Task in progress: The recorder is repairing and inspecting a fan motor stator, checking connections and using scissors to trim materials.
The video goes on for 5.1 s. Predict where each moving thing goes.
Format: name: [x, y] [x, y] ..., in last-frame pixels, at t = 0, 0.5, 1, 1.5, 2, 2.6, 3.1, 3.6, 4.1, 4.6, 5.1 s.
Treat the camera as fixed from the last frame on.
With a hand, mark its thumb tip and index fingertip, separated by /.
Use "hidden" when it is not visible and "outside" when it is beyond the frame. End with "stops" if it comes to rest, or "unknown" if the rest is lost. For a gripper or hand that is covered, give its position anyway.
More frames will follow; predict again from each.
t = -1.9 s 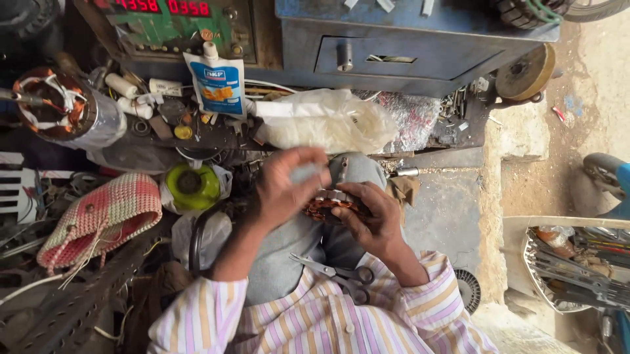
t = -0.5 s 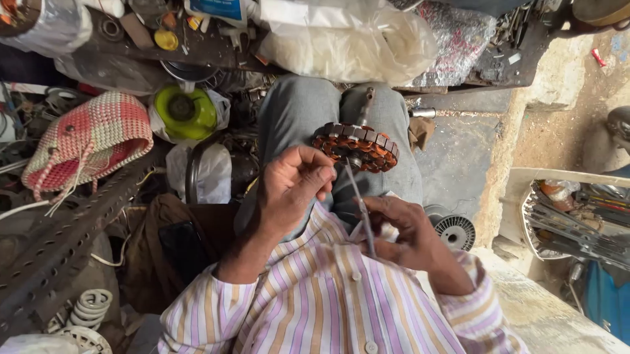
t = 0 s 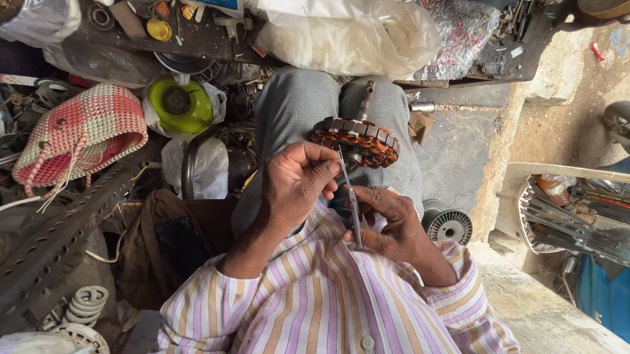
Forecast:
copper-wound fan motor stator: [355, 142] [355, 142] [355, 142] [377, 140] [376, 141] [367, 143] [370, 143] [370, 140] [376, 136] [363, 133] [368, 132]
black-handled metal scissors: [352, 201] [372, 204] [368, 221] stops
small white insulation strip: [338, 161] [346, 149] [357, 134] [381, 139] [370, 133] [383, 144] [387, 144] [386, 143] hidden hidden hidden
left hand: [337, 164]/[335, 159] [323, 160]/[321, 158] [353, 148]/[357, 132] [366, 145]/[380, 135] [366, 145]/[371, 136] [372, 168]/[382, 149] [375, 167]/[387, 148] [385, 162]/[388, 144] [384, 133]/[384, 117] [350, 136]/[357, 124] [353, 130]/[365, 131]
right hand: [346, 240]/[348, 188] [379, 238]/[376, 193] [380, 171]/[392, 145] [383, 156]/[393, 148] [384, 162]/[410, 131] [385, 159]/[379, 128] [385, 157]/[381, 131] [381, 155]/[381, 130] [383, 145]/[385, 126] [362, 145]/[363, 115] [378, 145]/[375, 124]

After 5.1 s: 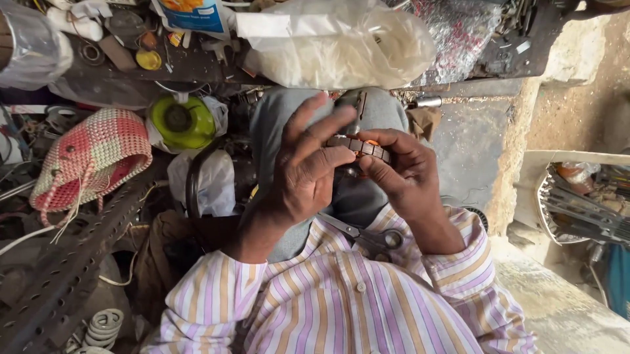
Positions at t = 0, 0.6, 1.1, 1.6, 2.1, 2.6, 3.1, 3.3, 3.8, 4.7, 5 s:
copper-wound fan motor stator: [352, 150] [348, 142] [337, 146] [337, 146] [337, 146] [337, 146] [337, 146] [337, 146] [346, 138] [353, 137] [352, 137]
black-handled metal scissors: [360, 235] [360, 235] [362, 176] [363, 146] [293, 229] [284, 231] [347, 222] [350, 240] [364, 235] stops
small white insulation strip: hidden hidden hidden hidden hidden [261, 185] [284, 167] [293, 160] [354, 141] stops
left hand: [337, 149]/[347, 151] outside [299, 120]/[301, 107] [258, 178]/[257, 177] [256, 192]/[253, 185] [260, 193]/[262, 188] [258, 179]/[258, 168] [290, 168]/[287, 149] [342, 162]/[350, 142] [354, 152]/[360, 129] [351, 144]/[353, 118]
right hand: [366, 160]/[363, 138] [371, 148]/[382, 110] unknown

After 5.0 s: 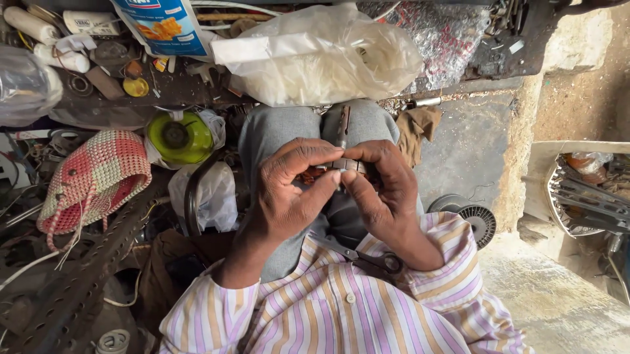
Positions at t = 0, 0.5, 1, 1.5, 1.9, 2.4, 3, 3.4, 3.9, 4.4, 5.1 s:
copper-wound fan motor stator: [339, 168] [333, 162] [342, 167] [338, 176] [326, 179] [331, 182] [331, 182] [331, 182] [331, 182] [331, 182] [330, 170]
black-handled metal scissors: [358, 258] [358, 258] [358, 258] [358, 258] [358, 258] [336, 250] [366, 252] [343, 227] [359, 226] [341, 256] [341, 256]
small white insulation strip: hidden hidden hidden hidden hidden hidden hidden [322, 195] [316, 185] [309, 174] [327, 179]
left hand: [337, 175]/[338, 152] [321, 177]/[331, 168] [323, 176]/[335, 169] [302, 186]/[320, 182] [427, 15]/outside [322, 111]/[334, 92] [311, 194]/[309, 189] [318, 198]/[317, 190] [304, 196]/[304, 190] [311, 181]/[306, 171] [315, 196]/[321, 183]
right hand: [346, 175]/[347, 157] [333, 179]/[332, 151] [355, 178]/[347, 150] [341, 190]/[335, 157] [329, 189]/[335, 154] [356, 282]/[344, 264] [366, 284]/[359, 239] [341, 268]/[339, 213] [356, 264]/[353, 216] [360, 210]/[366, 192] [347, 184]/[342, 163]

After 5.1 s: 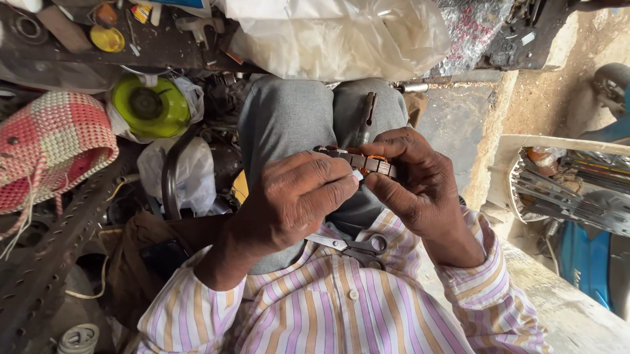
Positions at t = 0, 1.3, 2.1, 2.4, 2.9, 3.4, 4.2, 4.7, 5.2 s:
small white insulation strip: [357, 175] [347, 175] [360, 175] [369, 173] [375, 177] [376, 173] [366, 167] hidden hidden
left hand: [341, 193]/[353, 181] [342, 190]/[345, 180] [356, 191]/[367, 182] [366, 188]/[369, 180] [371, 197]/[375, 184] [384, 192]/[378, 178] [362, 168]/[362, 152] [330, 167]/[341, 157] [340, 164]/[360, 156]
right hand: [372, 179]/[367, 155] [373, 181]/[370, 157] [377, 178]/[378, 149] [373, 184]/[373, 154] [373, 186]/[373, 159] [370, 182]/[370, 159] [366, 173]/[366, 152] [345, 173]/[345, 144] [376, 170]/[370, 135]

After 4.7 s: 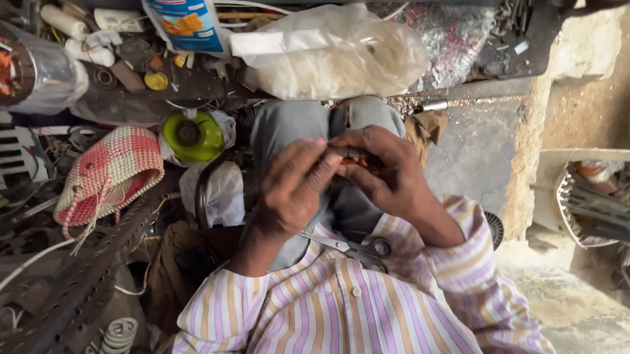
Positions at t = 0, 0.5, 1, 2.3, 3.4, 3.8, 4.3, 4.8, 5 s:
copper-wound fan motor stator: [348, 158] [346, 149] [358, 144] [332, 154] [332, 154] [332, 154] [341, 148] [346, 149] [346, 149]
black-handled metal scissors: [350, 248] [350, 248] [350, 248] [360, 208] [360, 204] [339, 240] [349, 237] stops
small white insulation strip: hidden hidden hidden hidden hidden [310, 163] [348, 152] stops
left hand: [326, 163]/[333, 151] [335, 159]/[349, 149] [333, 152]/[350, 141] [300, 173]/[300, 168] [296, 173]/[296, 167] [302, 171]/[299, 153] [344, 177]/[347, 157] [337, 175]/[344, 164] [338, 173]/[344, 164]
right hand: [340, 167]/[338, 141] [373, 165]/[366, 134] [369, 162]/[365, 140] [361, 245]/[355, 192] [359, 239]/[355, 192] [373, 255]/[367, 246] [364, 164]/[353, 132] [362, 168]/[349, 139] [363, 167]/[349, 141]

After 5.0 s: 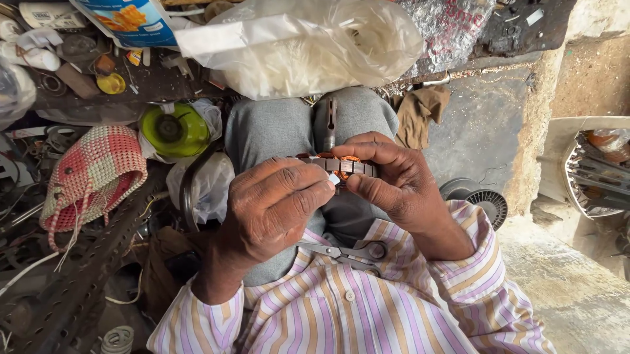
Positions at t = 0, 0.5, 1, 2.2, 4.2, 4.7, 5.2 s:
copper-wound fan motor stator: [333, 167] [322, 168] [332, 170] [328, 161] [322, 153] stops
left hand: [323, 196]/[329, 188] [331, 198]/[332, 177] [329, 183]/[324, 153] [308, 176]/[318, 170] unknown
right hand: [352, 184]/[336, 156] [341, 183]/[334, 156] [336, 187]/[336, 156] [347, 172]/[335, 145] [350, 256]/[337, 229] [352, 256]/[337, 230] [359, 262]/[345, 230]

